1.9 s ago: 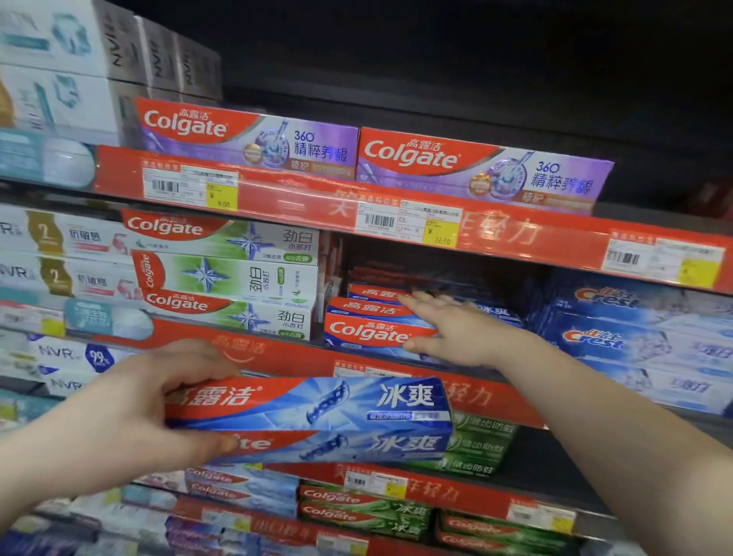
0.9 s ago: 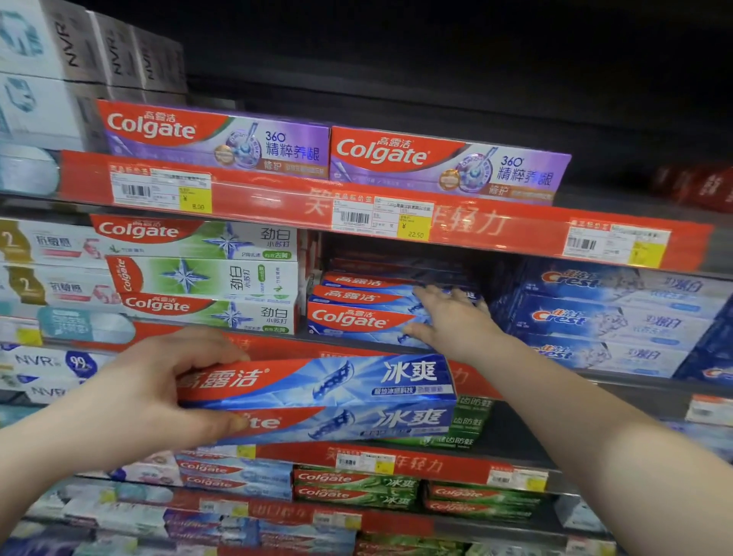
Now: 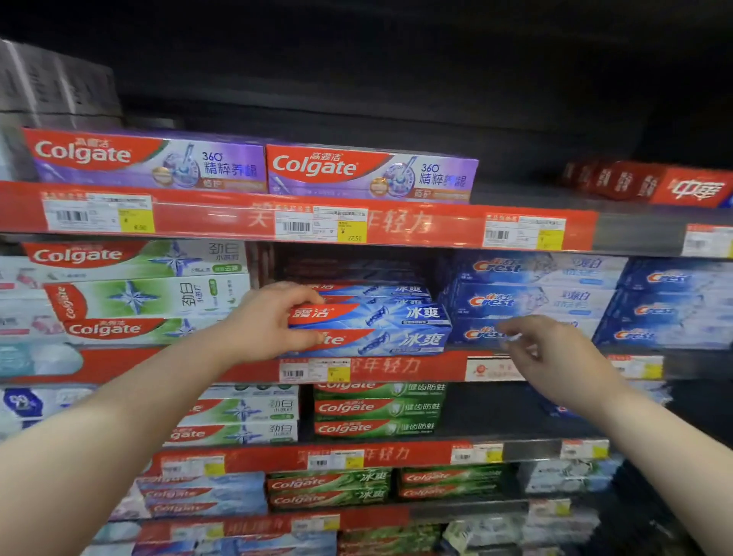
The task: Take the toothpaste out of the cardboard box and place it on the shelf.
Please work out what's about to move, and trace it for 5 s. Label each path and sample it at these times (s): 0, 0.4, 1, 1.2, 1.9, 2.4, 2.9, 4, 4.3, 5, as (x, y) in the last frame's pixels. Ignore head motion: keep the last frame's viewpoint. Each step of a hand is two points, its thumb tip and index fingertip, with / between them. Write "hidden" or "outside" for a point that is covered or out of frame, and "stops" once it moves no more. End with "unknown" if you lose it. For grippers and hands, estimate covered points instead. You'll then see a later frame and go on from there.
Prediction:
left hand: (326, 339)/(322, 303) (334, 322)/(323, 293) (305, 332)/(309, 297) (305, 325)/(312, 293) (285, 357)/(269, 350) outside unknown
right hand: (503, 343)/(492, 329) (476, 349)/(467, 330) (434, 355)/(419, 328) (432, 359)/(421, 342) (434, 361)/(427, 322) (194, 530)/(179, 477) outside outside outside outside

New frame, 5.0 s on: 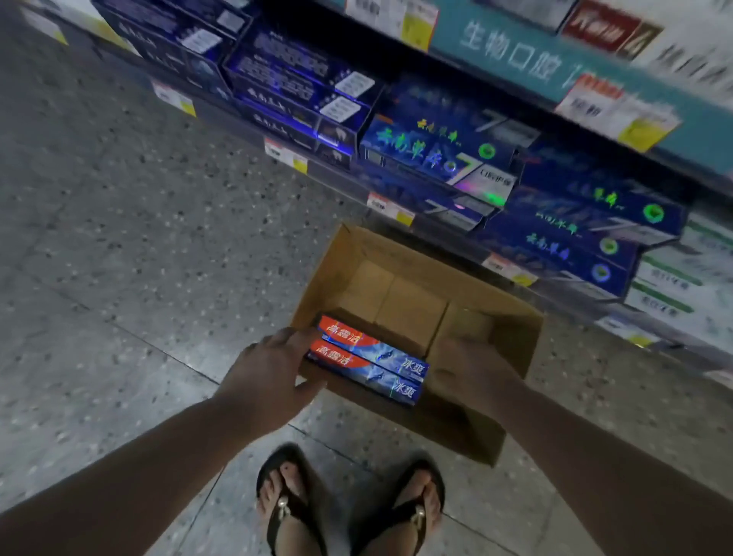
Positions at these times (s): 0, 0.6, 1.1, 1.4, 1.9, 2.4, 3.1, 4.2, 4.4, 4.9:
red and blue Colgate toothpaste box: (373, 349) (365, 345) (402, 334) (446, 322) (437, 326) (499, 331) hidden hidden hidden hidden
red and blue Colgate toothpaste box: (363, 373) (363, 372) (366, 374) (375, 383) (379, 365) (398, 389) hidden hidden hidden hidden
left hand: (329, 374)/(323, 325) (329, 350)/(322, 314) (339, 358)/(344, 331) (341, 375)/(356, 336) (343, 355)/(358, 324) (334, 410)/(359, 356) unknown
right hand: (430, 373)/(437, 359) (380, 378)/(394, 333) (420, 375)/(430, 346) (460, 367)/(477, 334) (453, 369)/(467, 335) (528, 398)/(549, 355) unknown

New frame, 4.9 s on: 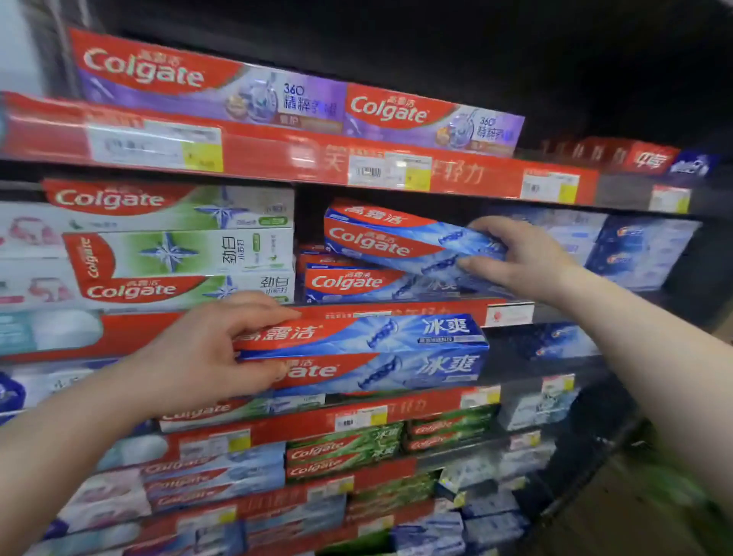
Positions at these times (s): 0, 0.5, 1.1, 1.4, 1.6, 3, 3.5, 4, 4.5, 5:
red and blue Colgate toothpaste box: (415, 245) (381, 237) (376, 235) (378, 233) (385, 236) (393, 221) stops
red and blue Colgate toothpaste box: (361, 351) (388, 357) (390, 342) (388, 320) (392, 296) (394, 246) (391, 246) (391, 247) (392, 247) (397, 247)
left hand: (288, 376)/(318, 327) (337, 384)/(353, 328) (337, 373)/(356, 320) (342, 352)/(355, 298) (352, 327)/(360, 275) (331, 268)/(304, 231) (321, 264)/(312, 247) (326, 265)/(299, 259) (327, 258)/(299, 277) (329, 265)/(308, 269)
right hand: (453, 263)/(461, 236) (411, 230)/(404, 207) (409, 240)/(402, 206) (411, 238)/(405, 202) (428, 226)/(420, 190) (451, 266)/(455, 265) (444, 269)/(449, 269) (449, 268)/(458, 279) (449, 265)/(479, 285) (452, 266)/(464, 273)

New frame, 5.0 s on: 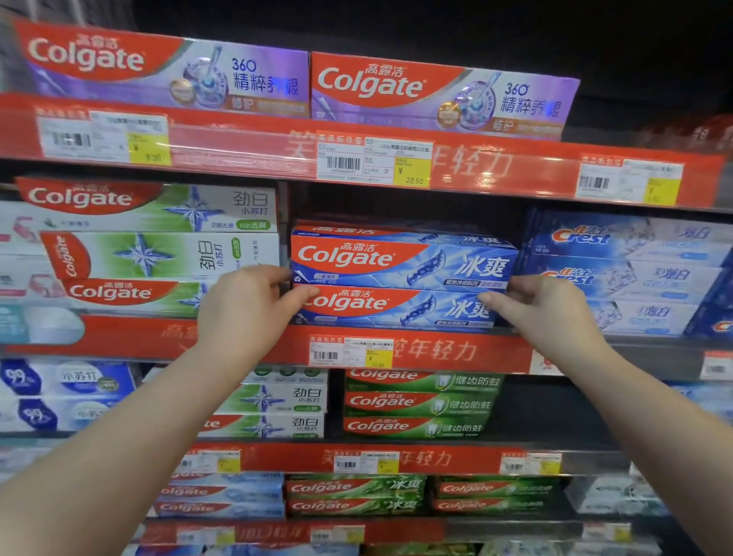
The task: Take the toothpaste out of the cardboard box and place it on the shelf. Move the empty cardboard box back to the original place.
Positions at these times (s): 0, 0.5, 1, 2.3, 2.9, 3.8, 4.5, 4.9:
left hand: (317, 279)/(296, 281) (318, 277)/(298, 270) (289, 289)/(255, 266) unknown
right hand: (478, 288)/(492, 300) (479, 292)/(504, 310) (501, 274)/(517, 262) unknown

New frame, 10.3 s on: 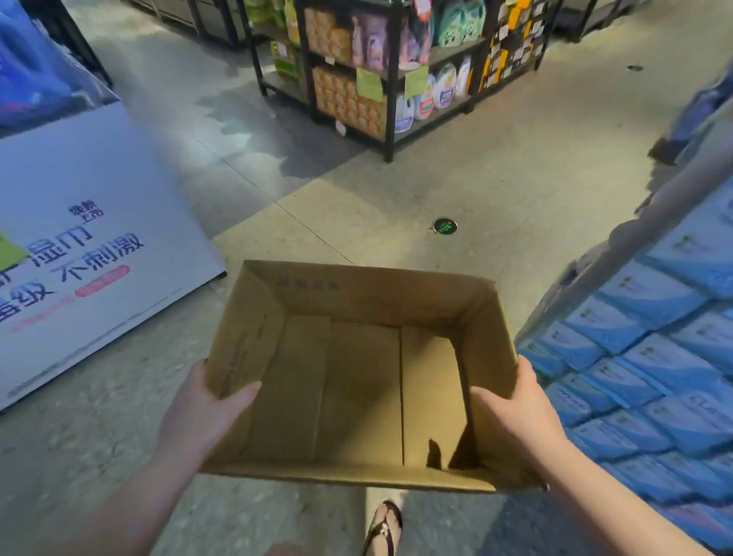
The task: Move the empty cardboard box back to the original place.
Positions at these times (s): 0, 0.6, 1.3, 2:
open brown cardboard box: (366, 376) (374, 288) (389, 334) (393, 360)
left hand: (266, 377)/(228, 359) (320, 266)/(304, 251) (353, 315)/(348, 299) (355, 352)/(355, 332)
right hand: (470, 384)/(514, 351) (432, 312)/(467, 312) (413, 367)/(442, 368) (415, 396)/(434, 392)

